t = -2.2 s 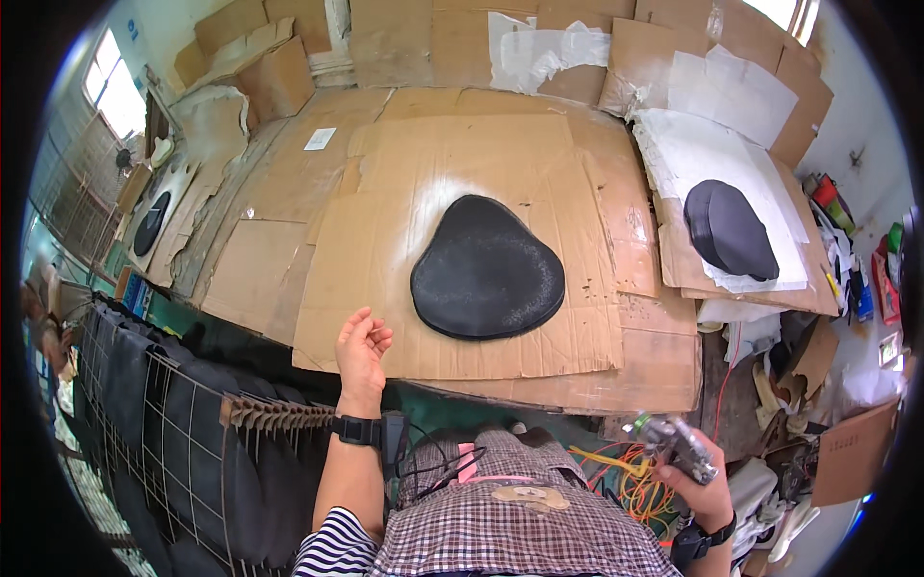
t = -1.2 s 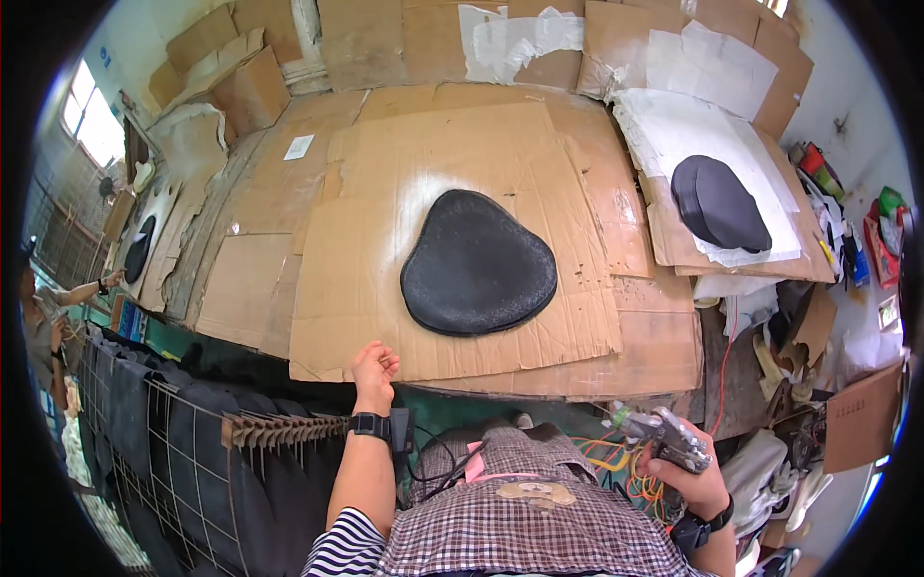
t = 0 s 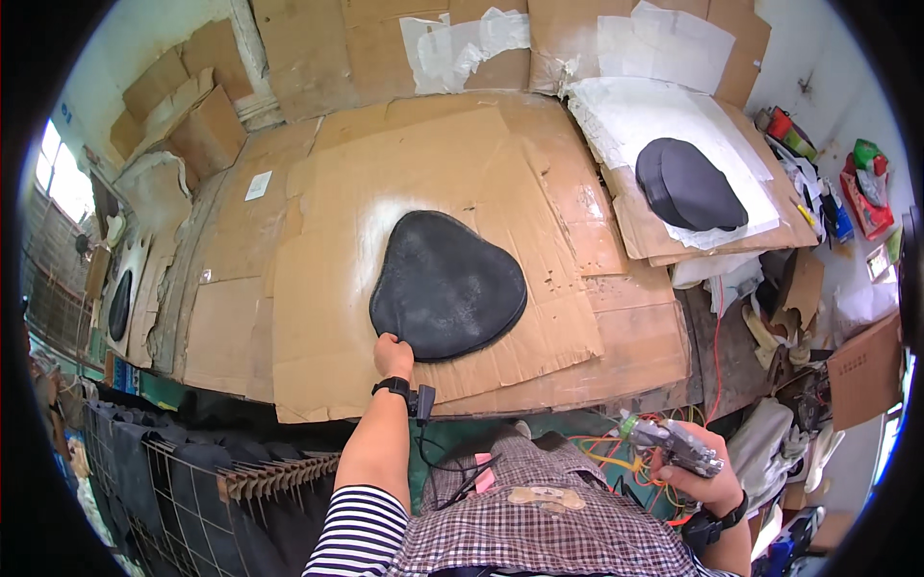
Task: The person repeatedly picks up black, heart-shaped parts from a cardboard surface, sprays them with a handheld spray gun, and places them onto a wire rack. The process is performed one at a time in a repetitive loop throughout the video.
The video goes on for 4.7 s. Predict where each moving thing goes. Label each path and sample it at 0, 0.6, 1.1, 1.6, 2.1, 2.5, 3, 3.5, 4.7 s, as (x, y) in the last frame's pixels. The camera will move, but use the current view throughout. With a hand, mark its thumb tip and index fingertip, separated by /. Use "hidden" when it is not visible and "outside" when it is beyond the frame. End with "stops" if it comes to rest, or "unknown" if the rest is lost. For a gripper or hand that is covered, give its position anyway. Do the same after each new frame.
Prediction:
metal spray gun: (674, 444) (699, 437) (681, 405) (614, 385) (504, 396) (490, 404) (513, 385) (486, 404) (665, 408)
black heart-shaped sheet: (445, 287) (446, 287) (442, 240) (319, 272) (158, 547) (208, 545) (198, 522) stops
left hand: (400, 344)/(394, 341) (403, 341)/(388, 337) (413, 251)/(398, 232) (250, 258)/(229, 236) outside/(163, 576) outside outside (195, 564)/(201, 565) (339, 383)/(331, 369)
right hand: (664, 467)/(666, 420) (686, 461)/(690, 417) (667, 435)/(670, 393) (610, 416)/(601, 383) (518, 422)/(494, 401) (507, 428)/(487, 413) (527, 411)/(518, 401) (503, 429)/(480, 406) (658, 431)/(652, 394)

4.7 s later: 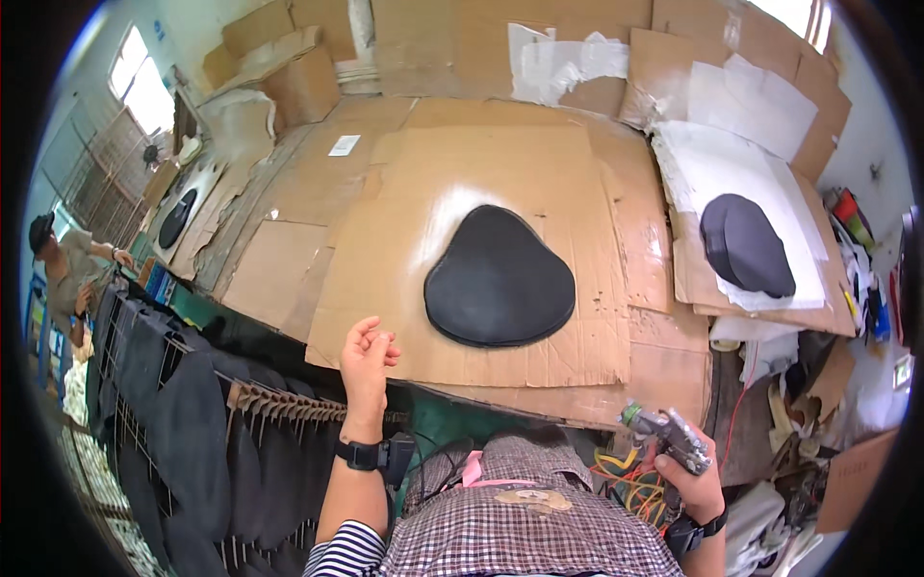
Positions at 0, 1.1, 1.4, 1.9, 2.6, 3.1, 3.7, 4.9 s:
metal spray gun: (671, 437) (656, 490) (624, 469) (670, 434) (673, 466) (696, 472) (700, 477) (687, 456)
black heart-shaped sheet: (498, 280) (498, 280) (498, 280) (498, 280) (498, 280) (499, 285) (500, 281) (377, 208)
left hand: (382, 335)/(377, 321) (389, 358)/(387, 350) (400, 357)/(398, 349) (394, 357)/(393, 351) (430, 325)/(428, 320) (443, 325)/(437, 320) (448, 314)/(447, 312) (312, 171)/(315, 158)
right hand: (659, 456)/(664, 422) (631, 510)/(651, 467) (598, 493)/(616, 450) (642, 454)/(660, 417) (653, 494)/(670, 449) (673, 493)/(689, 452) (677, 498)/(697, 457) (663, 479)/(679, 437)

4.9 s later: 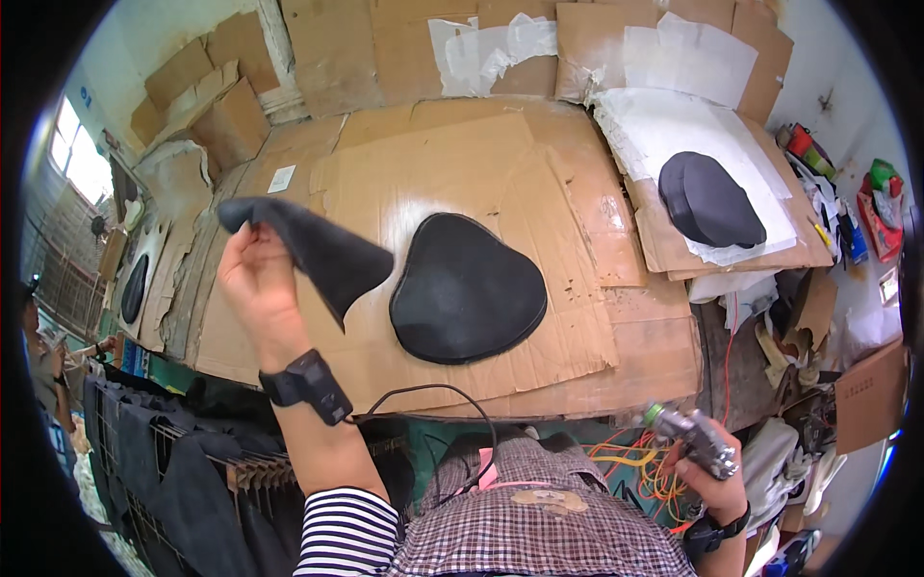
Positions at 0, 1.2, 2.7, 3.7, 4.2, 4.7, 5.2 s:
metal spray gun: (696, 439) (679, 479) (695, 443) (700, 461) (668, 407) (582, 388) (553, 394)
black heart-shaped sheet: (321, 252) (292, 375) (332, 362) (339, 356) (317, 343) (207, 354) (129, 428)
left hand: (243, 229)/(243, 215) (223, 357)/(223, 344) (248, 359)/(245, 344) (262, 359)/(260, 341) (265, 360)/(250, 345) (138, 517)/(91, 470) unknown
right hand: (677, 466)/(684, 420) (664, 507)/(671, 460) (679, 469)/(684, 424) (684, 489)/(692, 440) (661, 434)/(658, 414) (588, 412)/(573, 395) (566, 418)/(544, 403)

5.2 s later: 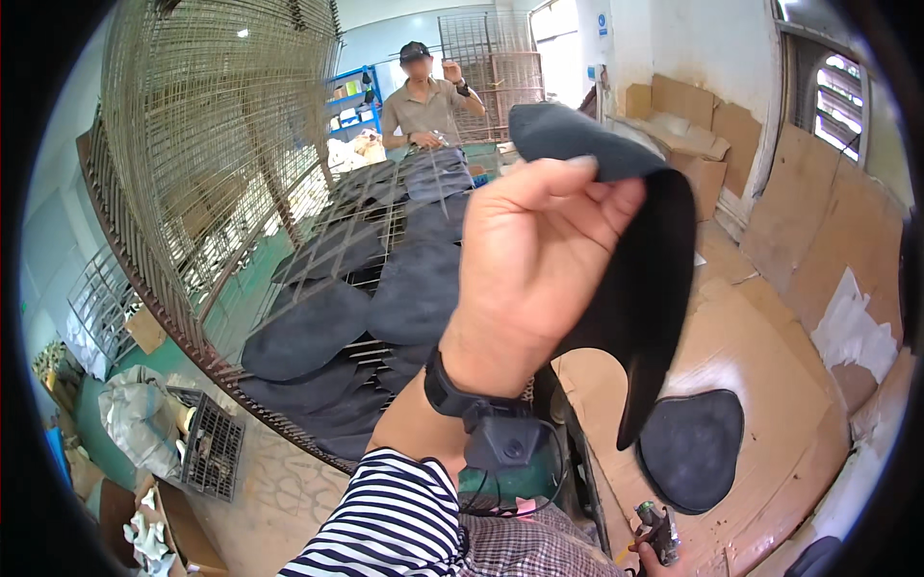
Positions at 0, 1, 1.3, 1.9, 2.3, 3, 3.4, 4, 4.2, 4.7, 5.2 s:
metal spray gun: (657, 531) (603, 491) (624, 518) outside outside (662, 522) (630, 478) (609, 475) (607, 477) (682, 560) outside
black heart-shaped sheet: (642, 245) (294, 334) (294, 334) (294, 334) (294, 334) (294, 334) (294, 334) (294, 334) (294, 334) (294, 334) hidden
black heart-shaped sheet: (692, 449) (692, 449) (692, 449) (692, 449) (715, 438) (662, 193) (430, 157) (329, 233) (315, 238) hidden hidden
left hand: (568, 163)/(584, 125) (243, 403)/(237, 404) (487, 424)/(488, 417) (631, 433)/(631, 427) (705, 390)/(709, 390) (600, 114)/(605, 114) (391, 112)/(396, 107) (382, 229)/(373, 230) (379, 225)/(375, 230) (471, 214)/(479, 215) (611, 339)/(611, 330)
right hand: (640, 548)/(645, 530) (590, 499)/(594, 469) (616, 543)/(629, 519) outside outside (642, 541)/(651, 528) (611, 496)/(624, 473) (590, 490)/(594, 492) (592, 488)/(600, 492) (651, 568)/(680, 549) outside

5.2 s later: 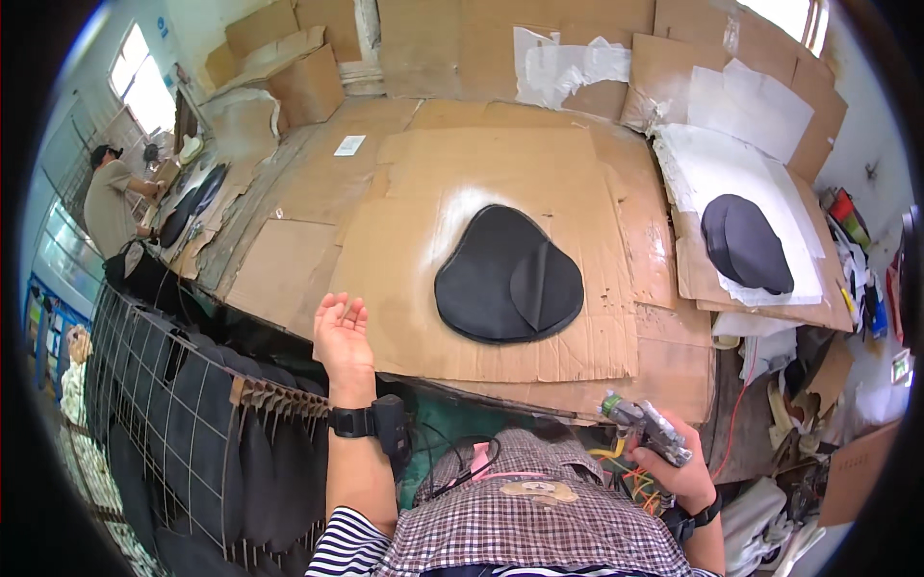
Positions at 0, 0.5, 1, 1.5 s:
metal spray gun: (650, 427) (633, 442) (643, 454) (643, 472)
left hand: (337, 305)/(329, 296) (343, 311)/(339, 303) (349, 315)/(345, 307) (358, 316)/(355, 308)
right hand: (637, 453)/(641, 413) (613, 470)/(629, 426) (619, 478)/(639, 430) (620, 495)/(635, 451)

